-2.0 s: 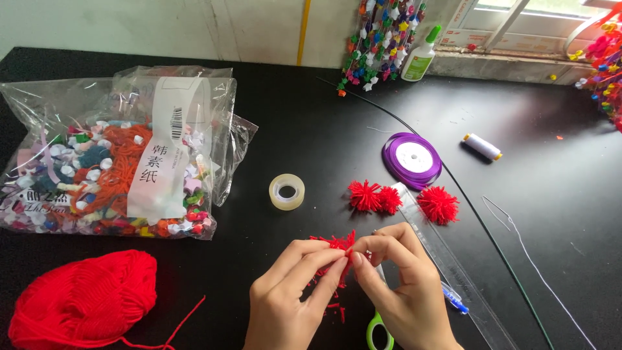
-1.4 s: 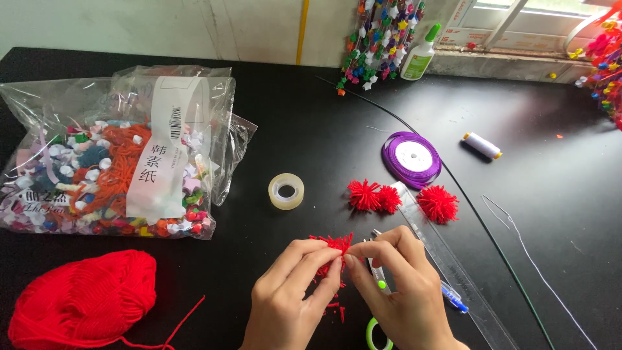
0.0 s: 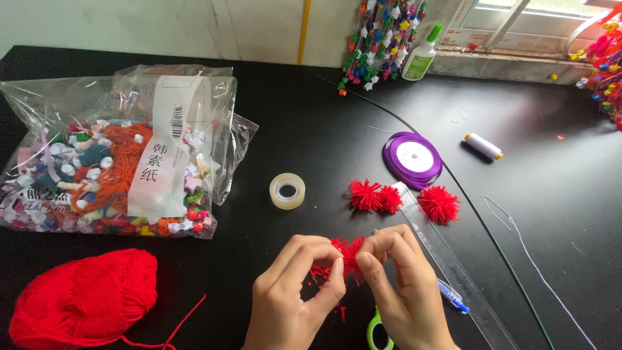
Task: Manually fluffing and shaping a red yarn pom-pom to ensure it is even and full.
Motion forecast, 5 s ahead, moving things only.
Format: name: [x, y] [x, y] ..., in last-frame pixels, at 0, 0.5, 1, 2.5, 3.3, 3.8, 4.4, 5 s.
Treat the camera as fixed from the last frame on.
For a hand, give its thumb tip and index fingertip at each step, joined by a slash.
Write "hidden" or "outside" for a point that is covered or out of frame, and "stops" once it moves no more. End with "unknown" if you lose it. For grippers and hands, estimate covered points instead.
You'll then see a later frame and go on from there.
left hand: [338, 259]/[338, 264] [340, 257]/[340, 260] [346, 262]/[345, 262] [347, 259]/[345, 254] [332, 254]/[336, 258] [340, 253]/[338, 236] [339, 256]/[324, 233] [343, 260]/[335, 257]
right hand: [363, 255]/[363, 266] [351, 266]/[358, 264] [357, 260]/[356, 256] [356, 257]/[356, 252] [382, 243]/[360, 244] [354, 255]/[351, 251] [361, 252]/[361, 247] [361, 254]/[360, 255]

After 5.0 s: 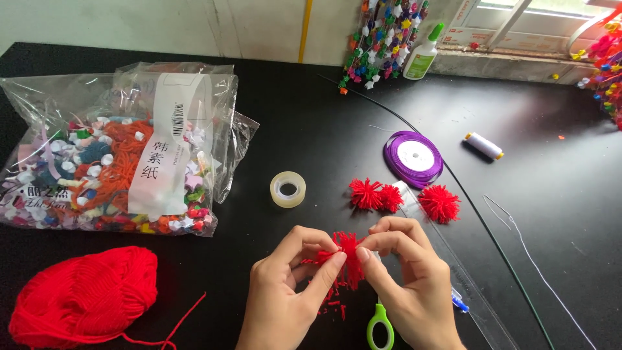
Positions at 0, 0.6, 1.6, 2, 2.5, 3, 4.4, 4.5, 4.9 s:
left hand: [343, 258]/[336, 256] [342, 258]/[335, 255] [346, 260]/[349, 257] [348, 262]/[350, 262] [338, 260]/[338, 265] [346, 261]/[345, 247] [346, 261]/[346, 258] [345, 261]/[345, 258] [340, 262]/[339, 266]
right hand: [362, 253]/[361, 254] [363, 250]/[364, 254] [361, 255]/[364, 255] [357, 260]/[360, 257] [358, 263]/[361, 263] [370, 248]/[360, 245] [355, 260]/[359, 258] stops

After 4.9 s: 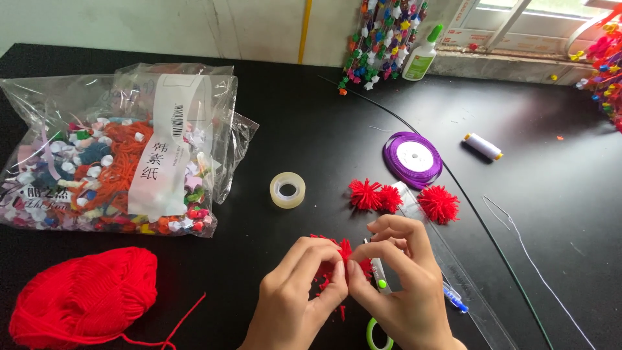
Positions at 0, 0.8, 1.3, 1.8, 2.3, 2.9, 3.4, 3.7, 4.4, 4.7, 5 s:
left hand: [339, 262]/[338, 266] [337, 257]/[335, 262] [343, 260]/[344, 257] [337, 257]/[338, 249] [336, 255]/[340, 251] [335, 261]/[346, 265] [339, 257]/[343, 256] [342, 260]/[345, 257] [344, 259]/[346, 257] [342, 259]/[345, 253] [341, 258]/[339, 257]
right hand: [350, 263]/[354, 264] [352, 262]/[349, 256] [362, 251]/[359, 244] [353, 255]/[348, 248] [352, 258]/[350, 260] [353, 263]/[352, 264] stops

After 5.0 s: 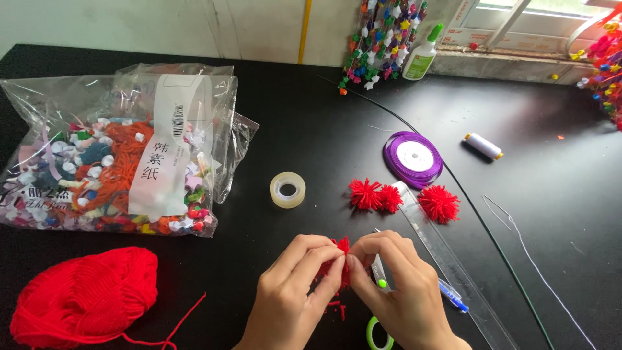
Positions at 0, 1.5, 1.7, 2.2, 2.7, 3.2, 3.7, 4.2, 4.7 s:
red yarn pom-pom: [341, 261] [351, 291] [351, 290] [357, 267] [344, 260] [342, 262] [345, 260] [343, 260] [338, 256]
left hand: [340, 258]/[339, 256] [337, 257]/[336, 251] [355, 298]/[351, 271] [345, 260]/[345, 263] [330, 246]/[331, 249] [348, 263]/[344, 249] [347, 263]/[350, 253] [335, 258]/[336, 259] [344, 262]/[332, 246]
right hand: [352, 258]/[356, 263] [361, 243]/[360, 246] [365, 240]/[361, 244] [377, 231]/[372, 237] [357, 250]/[356, 253] [355, 255]/[354, 260] [353, 257]/[355, 262] [351, 257]/[354, 266] [363, 251]/[362, 245]

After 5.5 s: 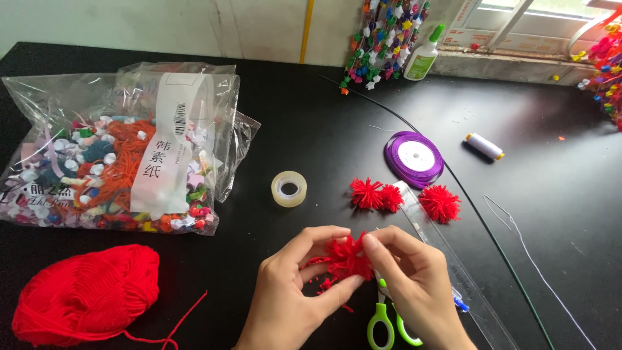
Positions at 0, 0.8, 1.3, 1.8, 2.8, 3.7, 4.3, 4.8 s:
red yarn pom-pom: [348, 258] [342, 256] [348, 251] [347, 252] [351, 254] [338, 262] [332, 262] [343, 253]
left hand: [360, 281]/[350, 236] [341, 261]/[346, 226] [347, 260]/[342, 238] [342, 254]/[341, 246] [347, 259]/[347, 246] [346, 252]/[343, 250] [332, 250]/[332, 255] [328, 239]/[334, 238]
right hand: [368, 240]/[360, 259] [351, 257]/[355, 253] [373, 237]/[366, 242] [361, 247]/[360, 248] [368, 246]/[367, 249] [358, 253]/[360, 251] [348, 262]/[351, 261] [363, 250]/[360, 254]

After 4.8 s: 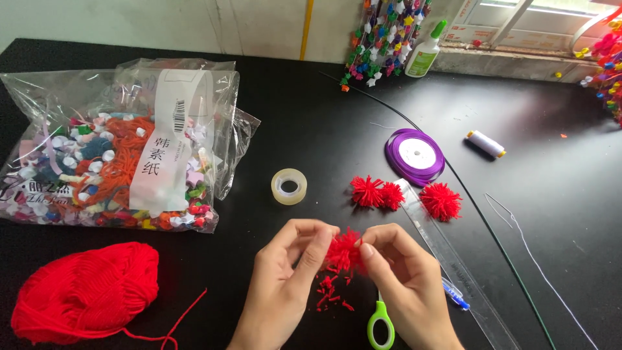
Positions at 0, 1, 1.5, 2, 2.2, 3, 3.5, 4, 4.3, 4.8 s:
left hand: [329, 237]/[335, 236] [353, 265]/[342, 249] [354, 267]/[350, 256] [350, 258]/[350, 252] [348, 253]/[346, 247] [330, 252]/[330, 252] [333, 247]/[338, 251] [326, 238]/[329, 241] [348, 258]/[335, 223] [341, 255]/[336, 237]
right hand: [364, 248]/[361, 252] [370, 251]/[367, 245] [370, 251]/[370, 248] [358, 254]/[361, 249] [356, 254]/[360, 251] [369, 254]/[368, 255] [377, 245]/[367, 247] [348, 266]/[349, 246] [360, 250]/[363, 242] [359, 253]/[358, 245]

